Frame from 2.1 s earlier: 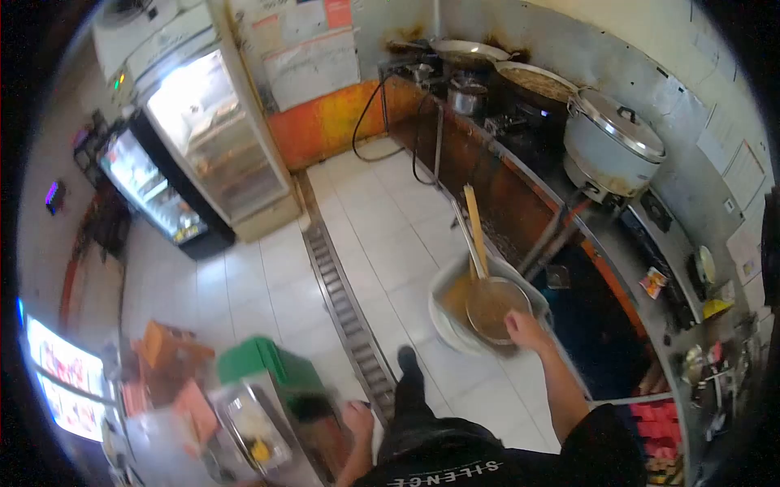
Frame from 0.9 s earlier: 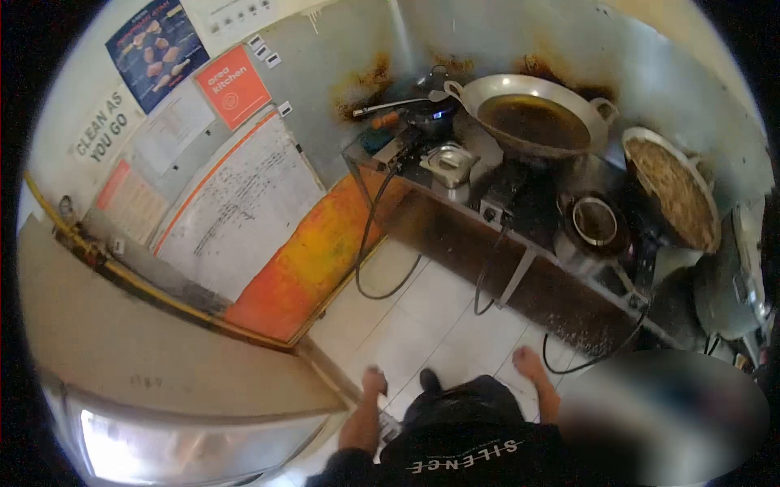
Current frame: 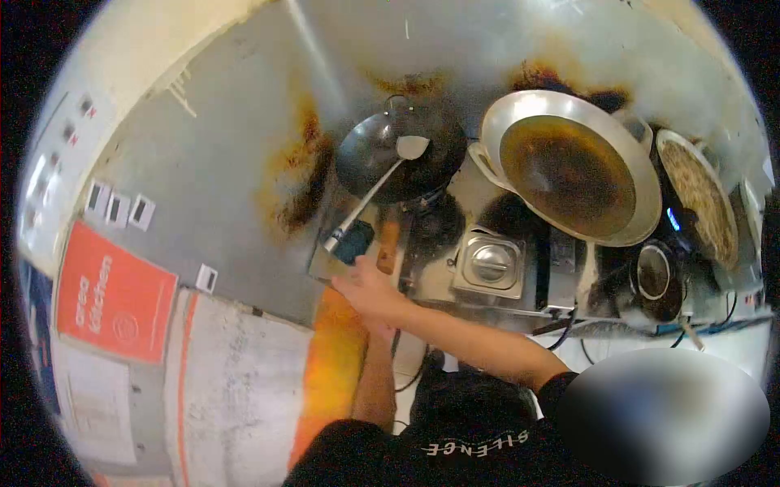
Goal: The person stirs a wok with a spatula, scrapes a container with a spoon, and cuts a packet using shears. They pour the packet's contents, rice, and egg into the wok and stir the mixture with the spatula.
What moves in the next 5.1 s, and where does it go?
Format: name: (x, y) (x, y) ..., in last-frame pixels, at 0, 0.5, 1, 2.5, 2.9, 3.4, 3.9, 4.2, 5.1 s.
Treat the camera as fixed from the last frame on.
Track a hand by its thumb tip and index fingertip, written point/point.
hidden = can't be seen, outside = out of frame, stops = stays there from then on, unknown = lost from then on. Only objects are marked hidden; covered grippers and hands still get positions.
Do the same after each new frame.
long metal spatula: (380, 185) (396, 172) (378, 177) (401, 163) (391, 181) (383, 177) (402, 193) (385, 186) (397, 173)
small clear food packet: (438, 404) (385, 311) (395, 276) (396, 292) (425, 289) (412, 293) hidden hidden hidden
left hand: (383, 295)/(389, 292) (372, 291)/(376, 287) (384, 239)/(394, 248) (368, 243)/(394, 253) (396, 245)/(418, 262) (373, 261)/(395, 266) (380, 301)/(379, 305) (381, 299)/(377, 299) (359, 332)/(355, 329)
right hand: (342, 275)/(352, 273) (391, 208)/(399, 202) (390, 182)/(398, 180) (393, 141)/(410, 140) (403, 178)/(410, 177) (407, 212)/(415, 210) (424, 191)/(433, 188) (402, 200)/(414, 193) (402, 171)/(413, 160)

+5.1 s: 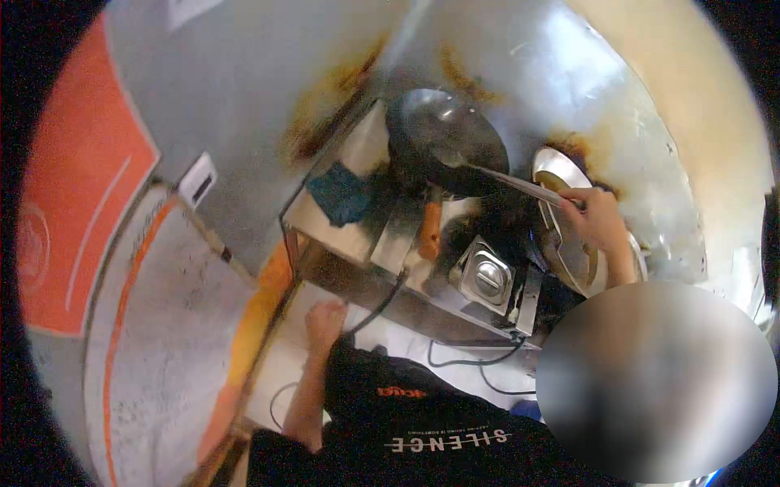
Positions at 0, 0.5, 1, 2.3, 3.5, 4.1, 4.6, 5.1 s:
long metal spatula: (502, 178) (474, 180) (493, 157) (547, 189) (616, 253) (508, 196) (493, 184) (478, 171)
left hand: (342, 311)/(335, 305) (322, 309)/(314, 305) (340, 310)/(332, 304) (359, 332)/(351, 330) (397, 346)/(388, 346) (389, 280)/(385, 288) (383, 281)/(375, 285) (383, 282)/(375, 284)
right hand: (565, 200)/(566, 194) (515, 221)/(517, 218) (526, 215)/(531, 205) (590, 257)/(594, 248) (635, 309)/(633, 308) (566, 224)/(565, 225) (533, 208)/(534, 211) (516, 209)/(518, 207)

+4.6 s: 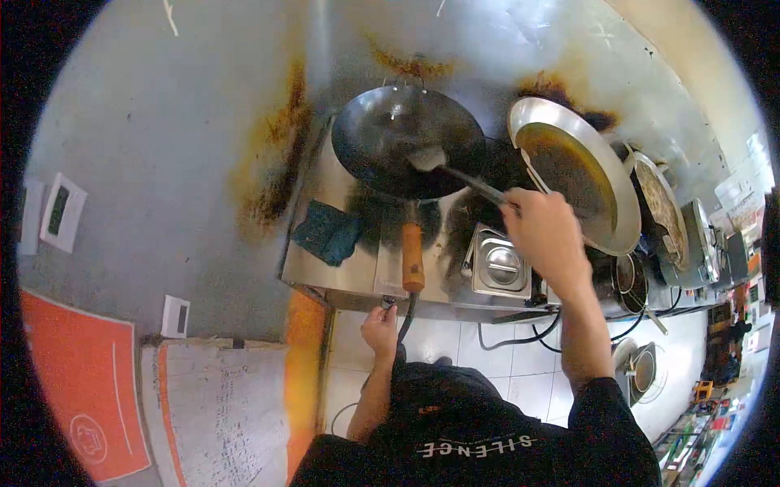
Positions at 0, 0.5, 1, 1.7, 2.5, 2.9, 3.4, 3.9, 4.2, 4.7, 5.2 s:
long metal spatula: (463, 178) (444, 168) (442, 184) (436, 193) (431, 201) stops
square steel container: (500, 264) (500, 264) (500, 264) (500, 264) (500, 264) (500, 264) (489, 271) (442, 320) (464, 321) (489, 327) (501, 318)
square steel lid: (501, 262) (501, 262) (501, 262) (501, 262) (501, 262) (513, 266) (551, 340) (504, 283) (498, 264) stops
small black spoon: hidden hidden hidden hidden hidden hidden (478, 265) (431, 318) (472, 314) (499, 339) (507, 344)
small clear food packet: hidden hidden hidden hidden (445, 348) (474, 315) (478, 315) hidden hidden hidden hidden
left hand: (394, 306)/(388, 312) (394, 309)/(387, 312) (393, 312)/(382, 310) (399, 302)/(406, 302) (454, 316)/(452, 316) (483, 291)/(482, 288) (483, 287)/(477, 292) (427, 341)/(421, 337) (449, 341)/(442, 338) (473, 343)/(466, 341) (484, 338)/(475, 341)
right hand: (507, 206)/(511, 205) (490, 208)/(494, 203) (501, 211)/(505, 203) (464, 212)/(473, 202) (502, 267)/(502, 250) (513, 271)/(514, 258) (570, 335)/(562, 329) (539, 288)/(518, 278) (508, 309)/(510, 297) (512, 352)/(503, 342) (517, 357)/(510, 342)

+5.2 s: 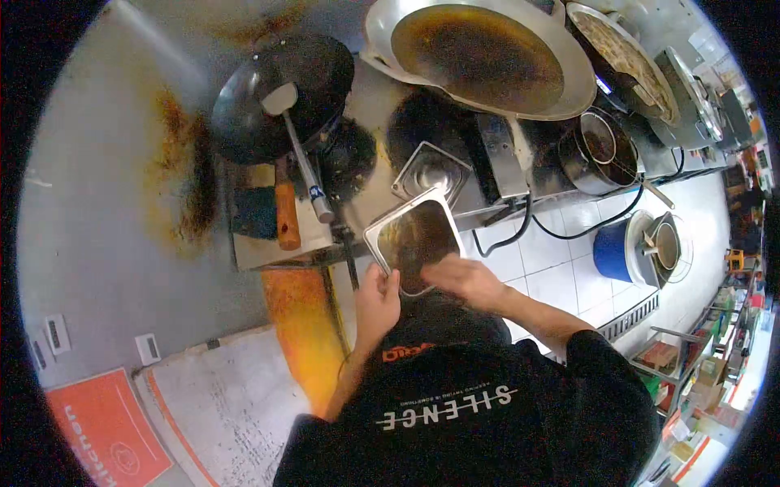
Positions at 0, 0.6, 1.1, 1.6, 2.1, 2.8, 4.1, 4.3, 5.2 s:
square steel container: (416, 241) (422, 226) (428, 217) (421, 211) (452, 209) (434, 209) (379, 232) (382, 236) (415, 222)
small black spoon: (427, 270) (434, 247) (431, 237) (439, 229) (473, 239) (450, 228) (356, 113) (426, 210) (425, 248)
left hand: (395, 271)/(390, 277) (410, 258)/(401, 267) (409, 250)/(405, 255) (397, 245)/(389, 256) (429, 240)/(420, 247) (417, 246)/(411, 249) (368, 260)/(370, 265) (371, 264)/(370, 265) (405, 260)/(401, 269)
right hand: (447, 283)/(429, 268) (443, 266)/(435, 248) (448, 256)/(443, 238) (459, 257)/(450, 237) (466, 242)/(467, 236) (446, 223)/(439, 220) (366, 117)/(367, 112) (437, 209)/(434, 204) (432, 269)/(431, 262)

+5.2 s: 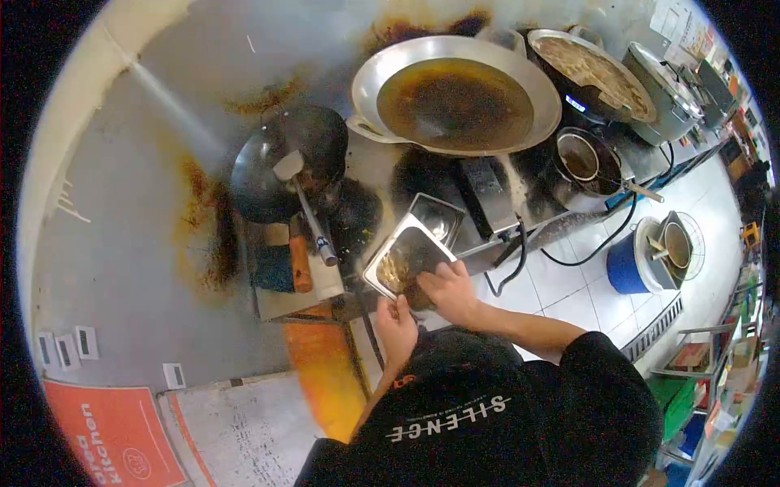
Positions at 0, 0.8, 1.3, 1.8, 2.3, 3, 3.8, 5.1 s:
square steel container: (409, 262) (416, 262) (414, 261) (414, 258) (410, 266) (380, 274) (374, 278) (385, 249)
small black spoon: (420, 284) (425, 282) (428, 285) (428, 279) (430, 279) (390, 236) (362, 189) hidden
left hand: (402, 294)/(400, 303) (398, 295)/(398, 294) (396, 292)/(393, 298) (399, 288)/(391, 299) (392, 295)/(385, 305) (368, 300)/(368, 300) (364, 297)/(368, 298) (478, 317)/(474, 317)
right hand: (429, 301)/(428, 295) (447, 295)/(433, 290) (449, 300)/(432, 291) (446, 292)/(432, 280) (425, 280)/(422, 277) (413, 233)/(407, 231) (365, 195)/(367, 189) (488, 329)/(484, 330)

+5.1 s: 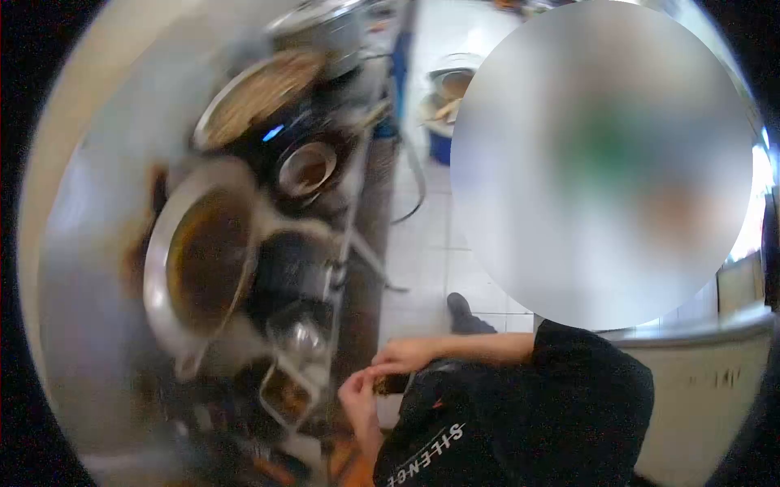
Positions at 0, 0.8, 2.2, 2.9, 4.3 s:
small clear food packet: (390, 384) (545, 153) (550, 59) (560, 84) (469, 38)
left hand: (372, 370)/(372, 371) (456, 130)/(458, 133) (387, 113)/(390, 116) (362, 138)/(360, 142) (471, 37)/(469, 39)
right hand: (379, 376)/(384, 373) (553, 145)/(552, 149) (552, 53)/(553, 57) (557, 76)/(562, 79) (446, 17)/(442, 18)

